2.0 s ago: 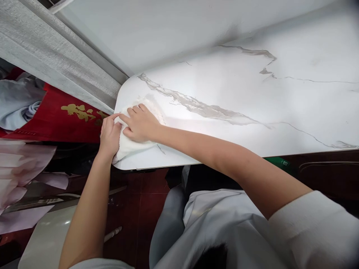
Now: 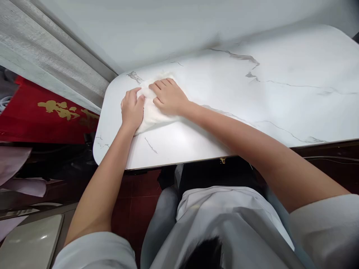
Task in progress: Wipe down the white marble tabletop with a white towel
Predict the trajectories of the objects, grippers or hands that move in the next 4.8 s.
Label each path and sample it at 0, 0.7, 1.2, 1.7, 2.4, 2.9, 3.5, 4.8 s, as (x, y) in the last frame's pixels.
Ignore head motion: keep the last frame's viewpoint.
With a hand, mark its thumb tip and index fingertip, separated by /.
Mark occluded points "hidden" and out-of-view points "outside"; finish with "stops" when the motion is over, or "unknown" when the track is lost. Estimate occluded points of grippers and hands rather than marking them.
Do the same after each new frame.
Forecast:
white towel: (152, 105) (180, 142) (181, 87) (182, 70) (182, 65) (196, 90) (213, 111) (205, 62)
left hand: (141, 97)/(142, 88) (169, 133)/(175, 117) (171, 80)/(175, 72) (178, 57)/(173, 57) (172, 57)/(174, 53) (186, 84)/(189, 74) (201, 104)/(208, 91) (198, 52)/(200, 48)
right hand: (151, 96)/(151, 90) (181, 134)/(174, 120) (179, 78)/(174, 75) (172, 58)/(175, 65) (175, 59)/(172, 57) (194, 81)/(190, 78) (211, 102)/(205, 95) (205, 52)/(203, 49)

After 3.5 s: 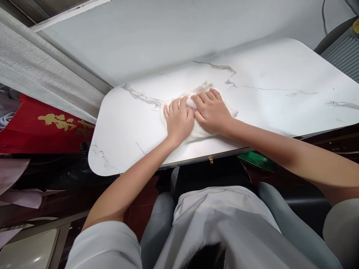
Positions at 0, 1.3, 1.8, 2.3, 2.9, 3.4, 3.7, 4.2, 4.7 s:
white towel: (198, 115) (190, 73) (190, 71) (190, 73) (195, 86) (201, 105) (209, 111) (209, 106) (209, 102)
left hand: (186, 110)/(192, 98) (182, 65)/(185, 61) (182, 64)/(185, 61) (184, 65)/(186, 60) (184, 81)/(188, 75) (191, 98)/(194, 89) (198, 104)/(203, 94) (199, 100)/(202, 91) (199, 94)/(204, 85)
right hand: (194, 108)/(189, 101) (189, 64)/(187, 62) (188, 64)/(187, 61) (189, 64)/(187, 61) (189, 77)/(188, 77) (199, 94)/(194, 92) (205, 103)/(201, 98) (205, 98)/(201, 94) (205, 91)/(201, 89)

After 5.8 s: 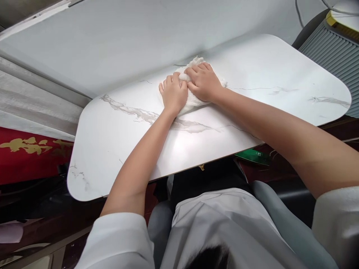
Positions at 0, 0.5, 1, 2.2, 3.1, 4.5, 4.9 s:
white towel: (192, 88) (187, 71) (191, 77) (242, 99) (233, 57) (263, 52) (286, 85)
left hand: (181, 83)/(184, 75) (178, 62)/(179, 56) (183, 71)/(184, 62) (237, 93)/(239, 80) (224, 49)/(225, 43) (260, 47)/(259, 38) (283, 78)/(282, 66)
right hand: (189, 81)/(186, 78) (185, 61)/(183, 57) (190, 70)/(186, 63) (243, 91)/(234, 82) (238, 43)/(232, 40) (276, 38)/(272, 35) (303, 76)/(303, 62)

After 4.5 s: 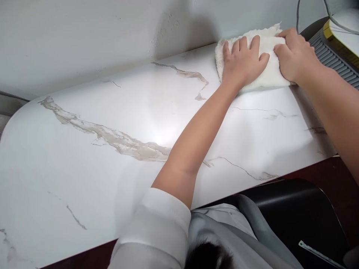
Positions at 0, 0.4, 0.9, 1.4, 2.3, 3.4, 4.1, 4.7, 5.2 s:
white towel: (259, 61) (282, 106) (280, 152) (236, 119) (203, 62) (214, 152) (179, 123) (161, 77) (162, 78)
left hand: (258, 55)/(256, 43) (281, 101)/(281, 84) (277, 146)/(275, 122) (238, 112)/(237, 95) (198, 48)/(204, 44) (207, 143)/(206, 125) (171, 114)/(175, 101) (158, 61)/(153, 51) (150, 67)/(156, 55)
right hand: (275, 46)/(270, 40) (301, 100)/(301, 82) (297, 149)/(293, 115) (243, 103)/(235, 92) (209, 40)/(205, 41) (215, 145)/(210, 121) (176, 112)/(171, 100) (155, 60)/(158, 59) (157, 64)/(159, 61)

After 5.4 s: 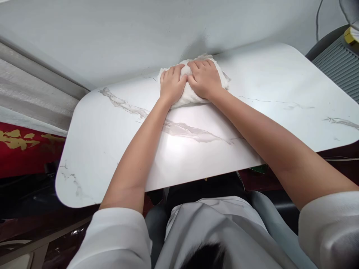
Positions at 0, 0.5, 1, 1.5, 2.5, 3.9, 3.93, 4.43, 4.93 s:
white towel: (191, 81) (199, 133) (181, 154) (157, 109) (152, 81) (152, 172) (151, 170) (127, 121) (121, 95)
left hand: (184, 75)/(184, 67) (190, 124)/(192, 111) (168, 151)/(175, 135) (147, 103)/(154, 94) (142, 70)/(145, 67) (139, 165)/(146, 147) (138, 163)/(144, 145) (119, 112)/(122, 103) (110, 83)/(112, 81)
right hand: (190, 75)/(189, 69) (195, 126)/(194, 108) (176, 149)/(172, 130) (150, 102)/(152, 96) (150, 73)/(147, 69) (149, 174)/(140, 151) (147, 170)/(138, 148) (123, 114)/(119, 105) (110, 92)/(115, 82)

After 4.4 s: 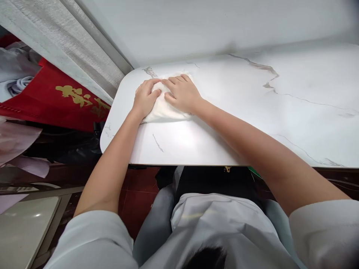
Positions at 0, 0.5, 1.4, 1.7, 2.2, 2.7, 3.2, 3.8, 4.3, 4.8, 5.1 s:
white towel: (164, 100) (162, 75) (142, 84) (133, 104) (140, 145) (159, 130) (172, 84) (177, 69) (183, 80) (207, 128) (228, 151)
left hand: (161, 90)/(164, 83) (156, 63)/(157, 62) (132, 75)/(135, 69) (119, 96)/(123, 88) (128, 134)/(132, 122) (149, 116)/(153, 106) (164, 76)/(169, 69) (169, 57)/(172, 55) (176, 73)/(181, 66) (201, 119)/(203, 105) (225, 141)/(223, 124)
right hand: (166, 91)/(162, 84) (157, 70)/(160, 63) (139, 81)/(140, 69) (128, 103)/(128, 88) (136, 149)/(135, 126) (157, 125)/(155, 108) (174, 75)/(173, 71) (181, 48)/(181, 58) (190, 72)/(187, 68) (215, 122)/(208, 110) (235, 141)/(229, 134)

